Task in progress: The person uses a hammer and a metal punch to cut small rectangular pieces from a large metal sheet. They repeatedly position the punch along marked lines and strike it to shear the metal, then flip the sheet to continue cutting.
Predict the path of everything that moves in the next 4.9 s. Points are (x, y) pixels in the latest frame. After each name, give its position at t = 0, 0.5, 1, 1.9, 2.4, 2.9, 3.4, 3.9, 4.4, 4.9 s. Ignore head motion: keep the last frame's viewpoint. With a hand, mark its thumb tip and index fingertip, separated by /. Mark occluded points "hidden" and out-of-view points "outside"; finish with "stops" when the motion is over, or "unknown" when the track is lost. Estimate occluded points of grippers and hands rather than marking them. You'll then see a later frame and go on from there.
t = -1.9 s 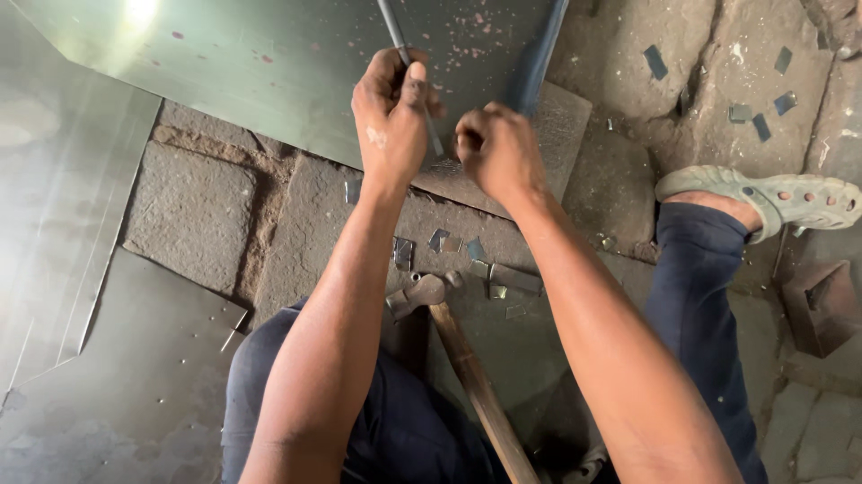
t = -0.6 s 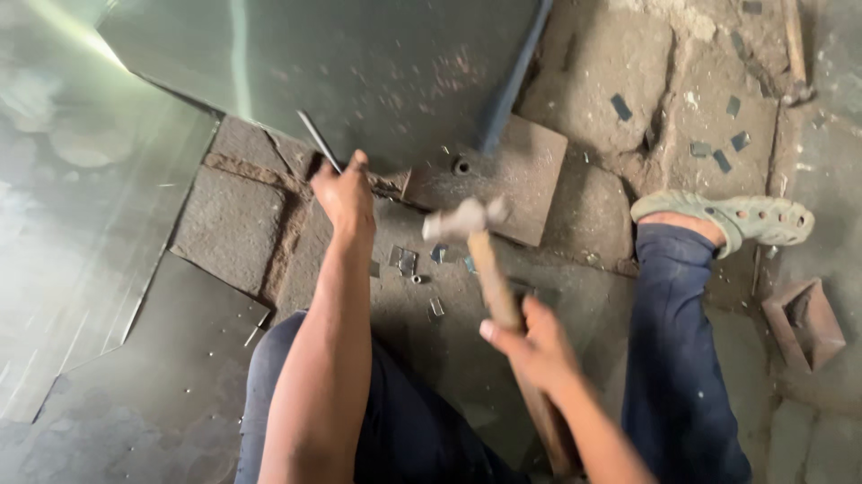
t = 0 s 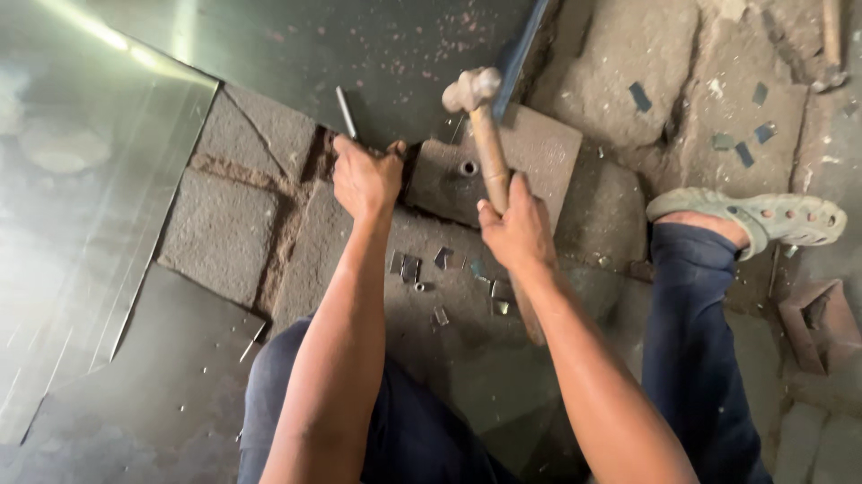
wooden-handled ball-peen hammer: (497, 186) (525, 344) (512, 317) (488, 358) (488, 368) (493, 358) (496, 364) (500, 359) (505, 366) (524, 365)
slim steel punch: (353, 132) (295, 73) (73, 214) (330, 91) (307, 217) (310, 208) (316, 213) (438, 107) (425, 114) (432, 114)
rust-speckled metal sheet with blued edges: (317, 47) outside outside outside (237, 35) (237, 31) (245, 36) (300, 92) stops
left hand: (398, 146)/(352, 153) (332, 99)/(329, 94) (72, 220)/(97, 203) (355, 64)/(356, 72) (337, 200)/(331, 197) (337, 200)/(331, 202) (341, 202)/(335, 208) (449, 122)/(443, 114) (441, 125)/(430, 119) (447, 130)/(436, 121)
right hand: (481, 197)/(506, 183) (504, 351)/(516, 331) (495, 330)/(496, 322) (472, 361)/(477, 362) (476, 357)/(484, 338) (479, 352)/(483, 338) (481, 355)/(484, 339) (484, 358)/(486, 348) (488, 359)/(492, 359) (504, 363)/(511, 353)

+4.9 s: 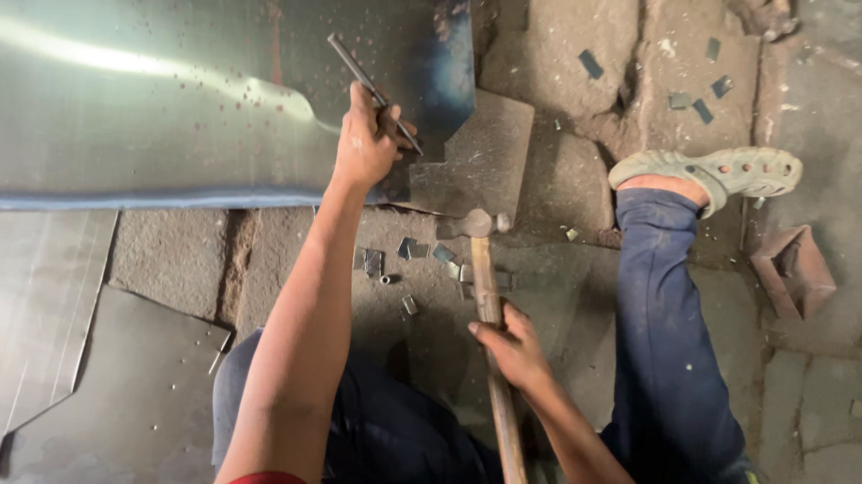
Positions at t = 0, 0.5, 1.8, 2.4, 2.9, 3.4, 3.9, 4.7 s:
wooden-handled ball-peen hammer: (492, 323) (538, 168) (647, 156) (596, 164) (663, 148) (540, 168) (479, 346) (477, 344)
slim steel punch: (376, 94) (427, 124) (397, 106) (427, 127) (424, 139) (426, 130) (423, 125) (381, 76)
left hand: (392, 108)/(381, 100) (426, 136)/(413, 126) (408, 128)/(407, 122) (413, 151)/(415, 132) (418, 155)/(415, 139) (420, 155)/(417, 137) (404, 146)/(410, 123) (406, 98)/(404, 92)
right hand: (475, 325)/(482, 316) (517, 207)/(559, 171) (591, 216)/(629, 157) (554, 215)/(595, 165) (575, 195)/(633, 163) (511, 217)/(549, 187) (463, 347)/(470, 337) (438, 146)/(439, 143)

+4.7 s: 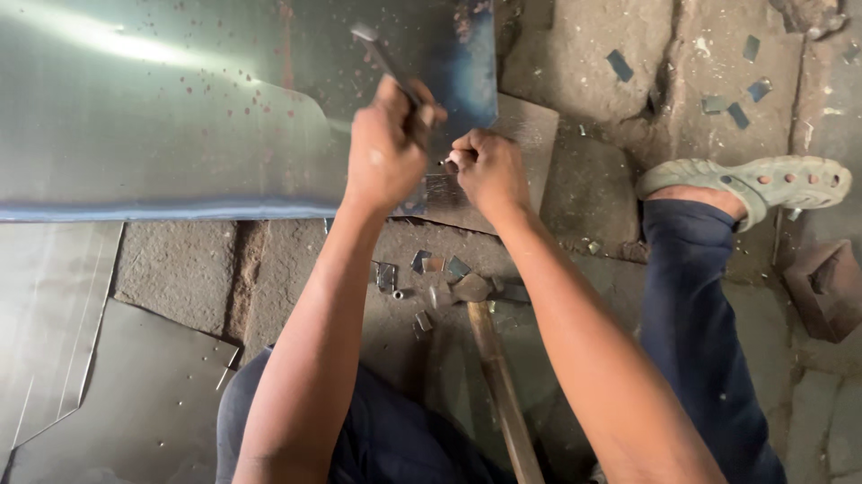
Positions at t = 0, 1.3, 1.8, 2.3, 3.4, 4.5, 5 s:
wooden-handled ball-peen hammer: (496, 376) (494, 369) (544, 251) (502, 190) (502, 284) stops
slim steel punch: (397, 81) (345, 185) (325, 145) (324, 143) (332, 137) outside hidden
rust-speckled metal sheet with blued edges: (236, 87) (178, 48) (183, 26) (169, 39) (161, 8) outside outside
left hand: (424, 105)/(423, 98) (367, 176)/(371, 203) (350, 133)/(354, 155) (353, 130)/(359, 138) (353, 121)/(365, 139) outside unknown
right hand: (455, 150)/(456, 146) (479, 358)/(482, 350) (513, 244)/(555, 199) (485, 190)/(517, 146) (424, 85)/(430, 75) unknown

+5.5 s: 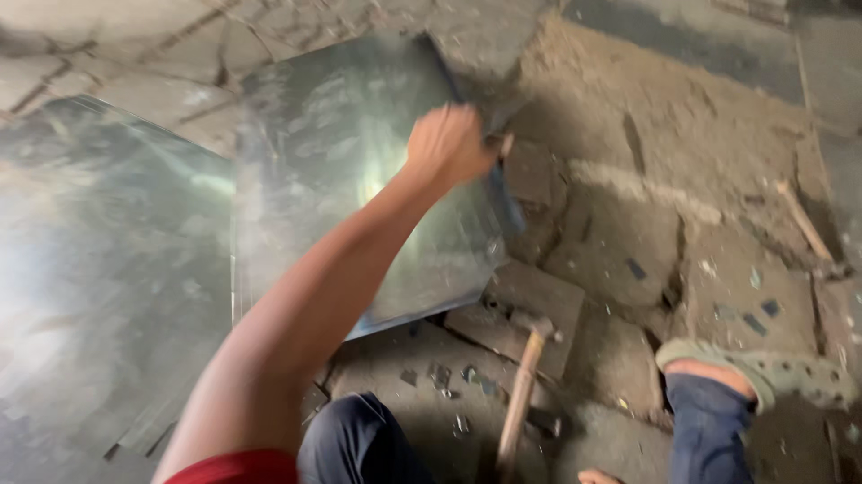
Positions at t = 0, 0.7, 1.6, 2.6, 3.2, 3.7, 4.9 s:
slim steel punch: (496, 132) hidden (161, 338) hidden hidden hidden (439, 247)
rust-speckled metal sheet with blued edges: (364, 188) (355, 159) (333, 73) stops
grey scribed metal sheet with notched corners: (101, 255) (101, 255) (101, 255) outside (89, 371) (263, 358) (535, 156)
left hand: (506, 145)/(462, 146) (380, 273)/(379, 248) (166, 341)/(165, 344) (68, 356)/(69, 373) unknown
right hand: (587, 475)/(583, 469) outside/(578, 477) (569, 448)/(569, 435) (562, 443)/(563, 422) (382, 317)/(358, 342) (425, 373)/(437, 396) (543, 309)/(538, 318)

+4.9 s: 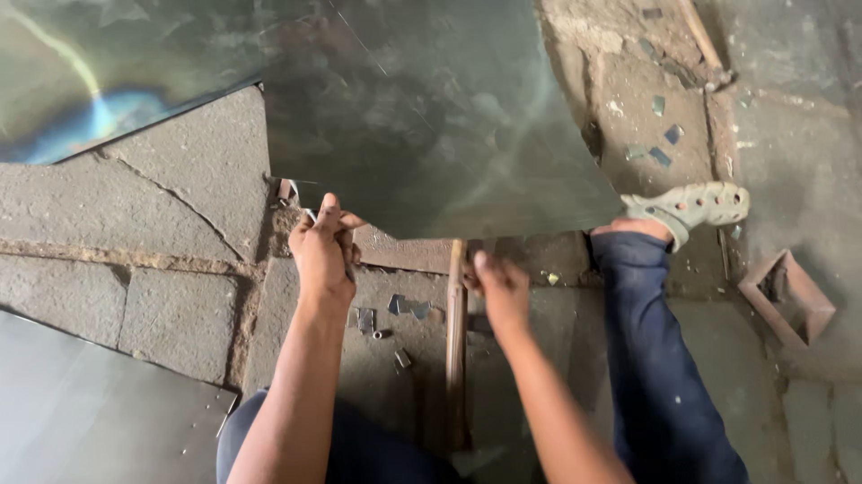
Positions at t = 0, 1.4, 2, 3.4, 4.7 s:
wooden-handled ball-peen hammer: (457, 323) (448, 397) (448, 391) (450, 387) (482, 357)
slim steel punch: (317, 222) (390, 306) hidden (341, 191) (359, 202)
grey scribed metal sheet with notched corners: (418, 101) (431, 88) (444, 115) stops
left hand: (327, 203)/(337, 219) (375, 228)/(381, 241) (336, 257)/(329, 268) (379, 190)/(368, 187) (399, 213)/(391, 206)
right hand: (477, 251)/(473, 258) (431, 381)/(445, 362) (431, 381)/(446, 368) (449, 391)/(447, 393) (494, 391)/(492, 384)

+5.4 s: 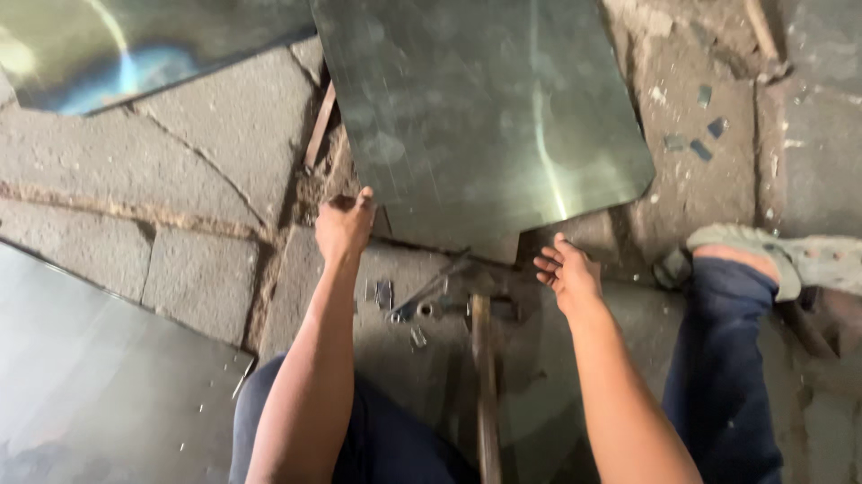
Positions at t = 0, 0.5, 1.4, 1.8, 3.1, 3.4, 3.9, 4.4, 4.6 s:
wooden-handled ball-peen hammer: (485, 379) (485, 379) (485, 379) (485, 379) (485, 379) (454, 390) (420, 357) (371, 301) (381, 307)
grey scribed metal sheet with notched corners: (478, 101) (496, 88) (507, 105) (504, 143) (493, 191) (490, 187) (500, 189) stops
left hand: (369, 194)/(364, 220) (364, 192)/(358, 196) (386, 209)/(379, 219) (386, 214)/(377, 212) (382, 206)/(372, 219) (372, 177)/(372, 195) (405, 208)/(387, 215) (404, 195)/(389, 199) (405, 196)/(388, 205)
right hand: (557, 242)/(550, 250) (539, 243)/(536, 250) (518, 270)/(514, 286) (391, 268)/(399, 216) (400, 276)/(418, 233) (486, 387)/(492, 387) (466, 406)/(498, 356) (405, 374)/(435, 332) (409, 381)/(438, 340)

